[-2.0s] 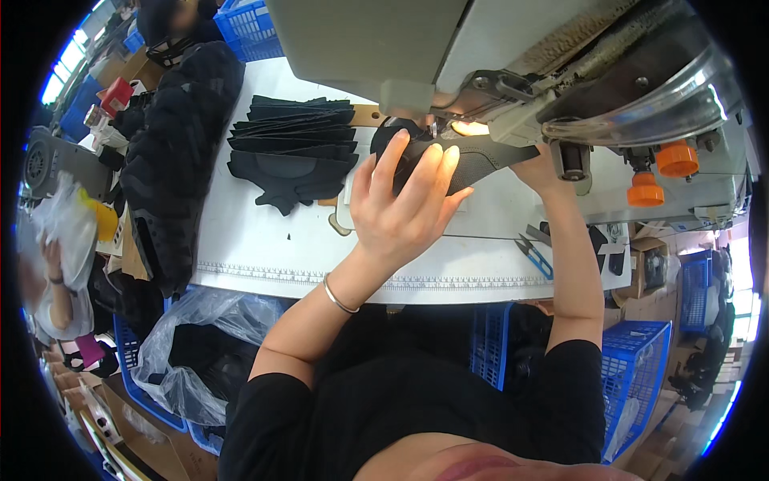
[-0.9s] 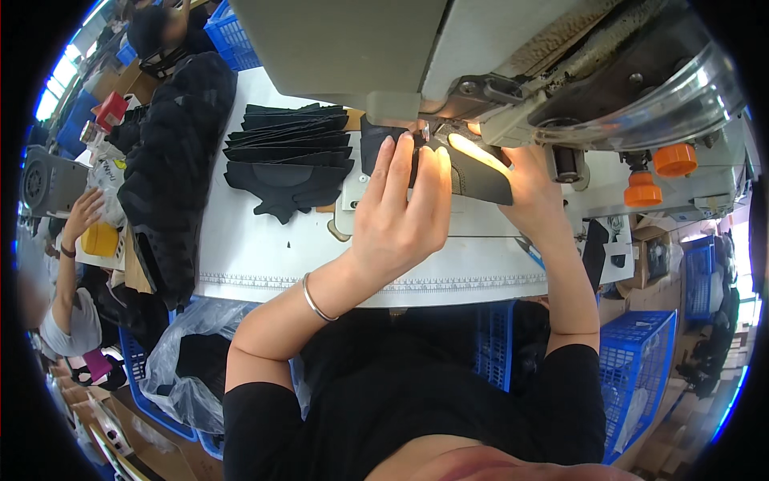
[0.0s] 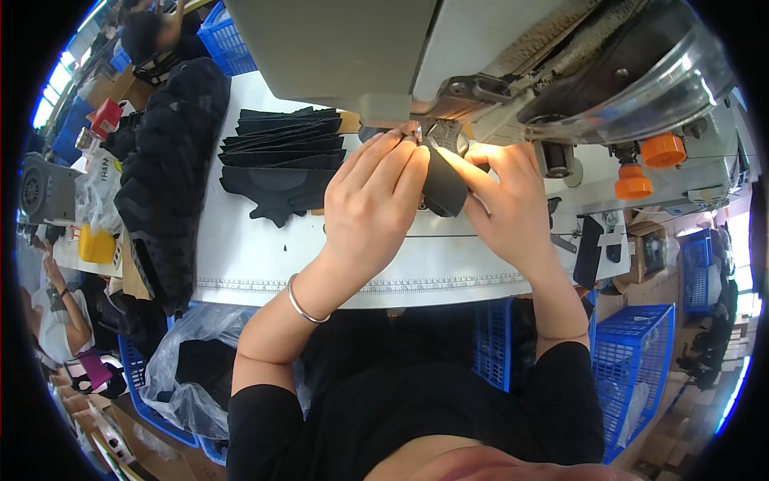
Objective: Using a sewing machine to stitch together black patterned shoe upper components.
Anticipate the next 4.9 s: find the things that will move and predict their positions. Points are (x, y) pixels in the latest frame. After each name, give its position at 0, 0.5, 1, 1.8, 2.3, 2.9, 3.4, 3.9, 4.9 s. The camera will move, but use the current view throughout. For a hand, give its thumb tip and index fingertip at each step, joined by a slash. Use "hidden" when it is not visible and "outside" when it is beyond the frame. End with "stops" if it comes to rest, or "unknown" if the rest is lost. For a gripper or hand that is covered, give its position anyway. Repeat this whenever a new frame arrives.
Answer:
black patterned shoe upper: (443, 183) (432, 195) (425, 196) (435, 200) (435, 202) (438, 199) (443, 192) (445, 165) (458, 169)
left hand: (405, 176)/(420, 151) (399, 179)/(412, 155) (398, 179)/(412, 154) (396, 173)/(407, 158) (387, 177)/(401, 158) (389, 172)/(400, 158) (386, 167)/(399, 148) (387, 163)/(398, 144) (393, 156)/(403, 140)
right hand: (464, 191)/(451, 158) (439, 196)/(432, 152) (432, 200)/(430, 159) (438, 243)/(447, 195) (441, 229)/(449, 186) (448, 204)/(450, 169) (453, 180)/(454, 147) (424, 204)/(427, 164) (477, 160)/(445, 130)

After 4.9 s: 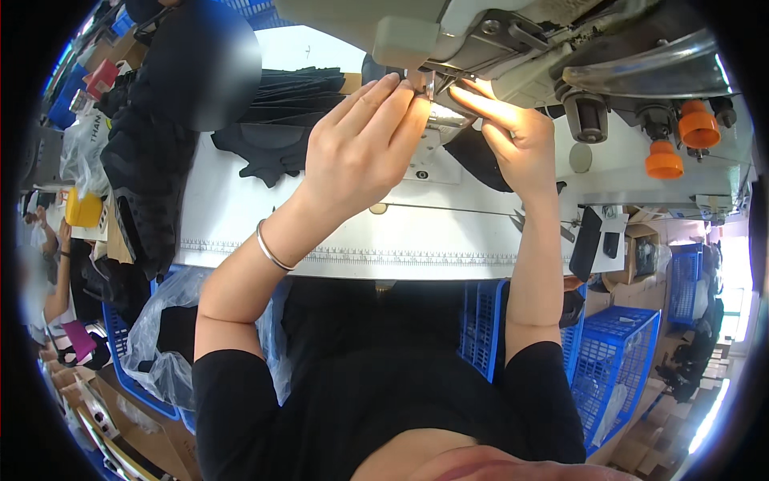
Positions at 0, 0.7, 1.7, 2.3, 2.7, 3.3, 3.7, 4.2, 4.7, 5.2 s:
black patterned shoe upper: (466, 135) (335, 58) (305, 114) (286, 122) (245, 167) (328, 230) (333, 235) (350, 226) (331, 264) (159, 223)
blue thread snips: (518, 222) (518, 222) (517, 229) (391, 119) (487, 193) (506, 210) stops
left hand: (399, 113)/(411, 96) (305, 55)/(327, 43) (225, 147)/(246, 116) (232, 153)/(251, 122) (196, 198)/(209, 145) (353, 242)/(329, 185) (362, 244)/(345, 184) (327, 232)/(354, 194) (261, 301)/(287, 256) (150, 276)/(141, 255)
right hand: (486, 130)/(456, 95) (482, 141)/(473, 103) (516, 231)/(514, 221) (390, 133)/(376, 123) (488, 206)/(496, 183) (371, 199)/(378, 201) (376, 200)/(381, 199) (398, 177)/(390, 178) (412, 181)/(382, 170) (159, 180)/(153, 167)

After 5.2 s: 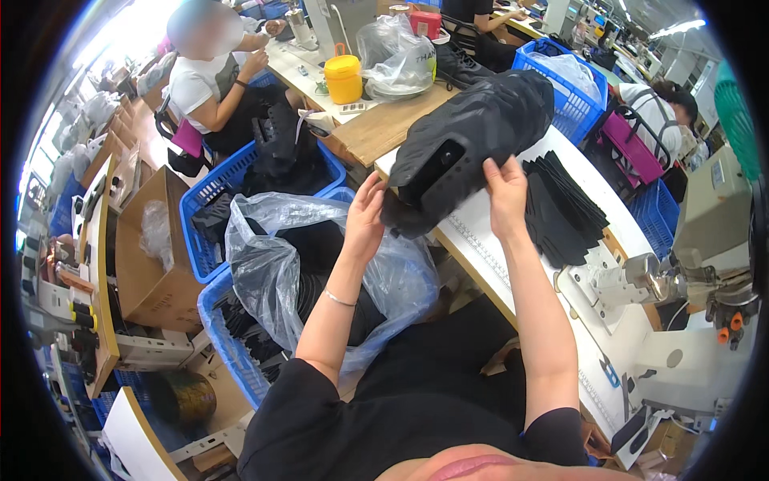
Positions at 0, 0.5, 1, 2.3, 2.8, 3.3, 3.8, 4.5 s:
black patterned shoe upper: (442, 178) (451, 159) stops
black patterned shoe upper: hidden hidden hidden hidden hidden (629, 434) (629, 295) (638, 294)
black fabric lining piece: hidden hidden hidden (563, 224) (569, 219) (573, 221) (590, 216) (612, 245)
left hand: (373, 192)/(375, 171) (434, 213)/(395, 162) (438, 218)/(396, 168) (538, 246)/(556, 231) (551, 247)/(567, 231) (579, 216)/(591, 211) (597, 242)/(609, 225) (613, 278)/(637, 271)
right hand: (482, 159)/(479, 145) (499, 154)/(503, 138) (546, 365)/(541, 356) (579, 466)/(582, 458) outside (627, 459)/(644, 448) (638, 310)/(645, 293) (633, 314)/(642, 294)

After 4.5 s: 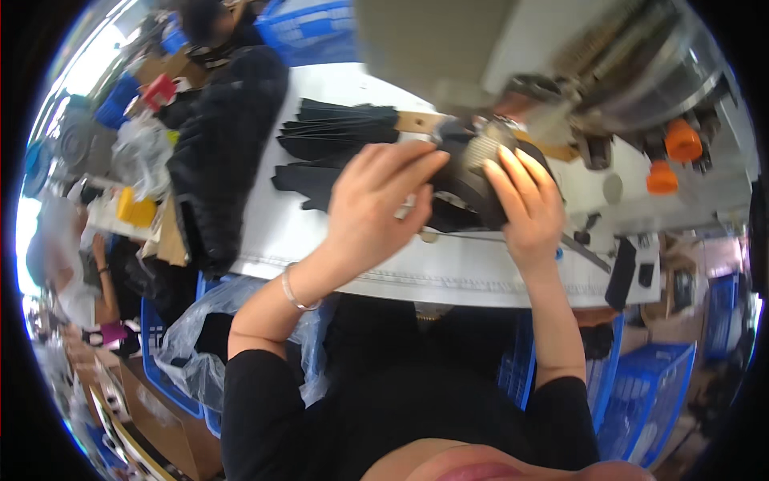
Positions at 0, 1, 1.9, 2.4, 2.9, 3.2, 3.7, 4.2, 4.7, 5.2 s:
black patterned shoe upper: (478, 174) (483, 184) (484, 181) (485, 180) (486, 172) (484, 169) (488, 162) (488, 165) (493, 172) (479, 191)
black fabric lining piece: (379, 162) (407, 153) (411, 156) (429, 147) (440, 153) (448, 136) (454, 133) (456, 133) (452, 130) (426, 230)
left hand: (418, 190)/(440, 160) (431, 182)/(457, 159) (438, 173)/(462, 152) (438, 173)/(465, 150) (457, 157)/(461, 141) (452, 164)/(461, 153) (453, 170)/(460, 157) (461, 163)/(466, 152) (467, 166)/(468, 156) (449, 178)/(466, 154)
right hand: (500, 195)/(490, 166) (498, 201)/(488, 173) (503, 192)/(495, 162) (504, 188)/(497, 162) (487, 196)/(483, 174) (487, 198)/(482, 175) (492, 198)/(487, 175) (503, 190)/(494, 164) (519, 175)/(505, 154) (524, 175)/(512, 152)

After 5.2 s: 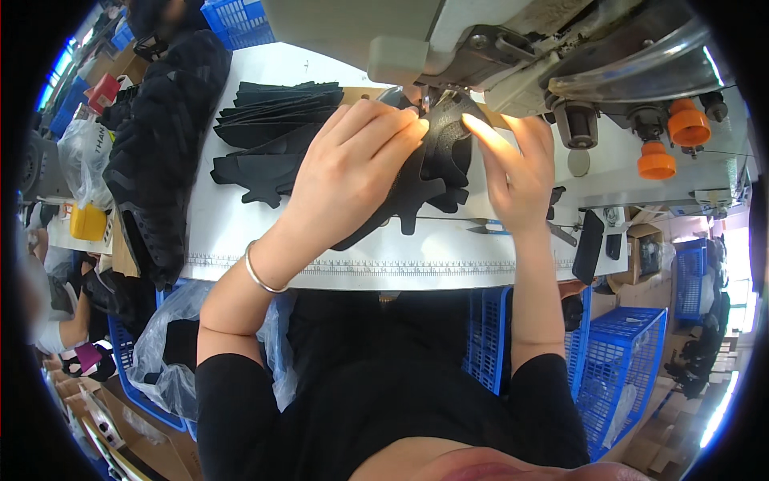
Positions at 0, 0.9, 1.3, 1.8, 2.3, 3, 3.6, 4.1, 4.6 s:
black patterned shoe upper: (430, 168) (425, 175) (430, 175) (434, 172) (430, 169) (430, 150) (451, 139) stops
black fabric lining piece: (373, 216) (389, 202) (383, 226) (385, 222) (385, 202) (380, 181) (397, 111) stops
left hand: (396, 155)/(414, 128) (396, 171)/(414, 160) (404, 173)/(414, 164) (406, 169)/(414, 162) (404, 155)/(418, 141) (375, 156)/(415, 126) (416, 160)/(428, 139) (412, 163)/(430, 137) (425, 164)/(432, 140)
right hand: (481, 148)/(466, 124) (440, 200)/(448, 146) (446, 200)/(452, 146) (447, 195)/(454, 146) (450, 177)/(458, 130) (451, 147)/(459, 103) (447, 164)/(464, 114) (445, 164)/(452, 125) (454, 166)/(456, 120)

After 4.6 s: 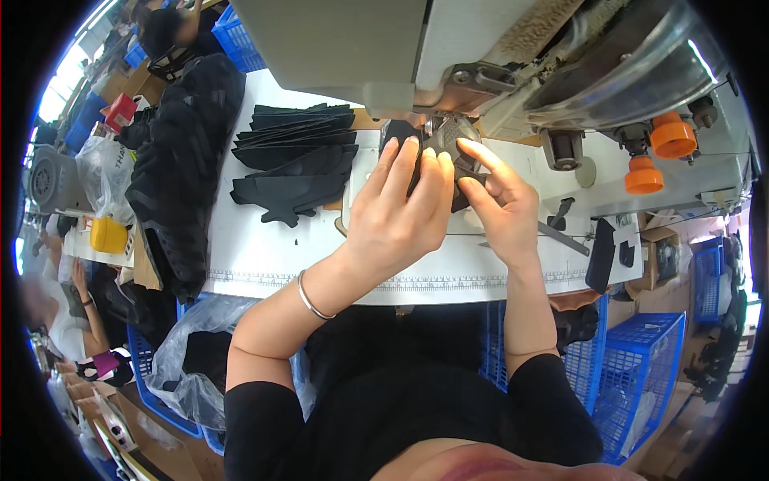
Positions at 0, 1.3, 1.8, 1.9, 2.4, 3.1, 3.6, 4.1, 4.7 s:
black patterned shoe upper: (454, 156) (451, 138) (464, 165) (467, 171) (464, 177) (465, 188) (450, 212) (429, 230) (403, 213)
black fabric lining piece: (401, 135) (381, 158) (369, 152) (366, 150) (359, 137) (375, 129) (394, 130) (393, 131) hidden
left hand: (430, 184)/(435, 161) (434, 166)/(431, 150) (429, 169)/(425, 151) (425, 168)/(425, 148) (420, 167)/(421, 151) (423, 168)/(424, 156) (408, 174)/(426, 147) (406, 171)/(413, 151) (396, 160)/(412, 140)
right hand: (459, 184)/(459, 139) (480, 152)/(467, 135) (466, 169)/(459, 143) (471, 170)/(464, 145) (478, 151)/(469, 137) (494, 159)/(455, 132) (484, 180)/(453, 142) (477, 194)/(454, 149) (462, 200)/(452, 149)

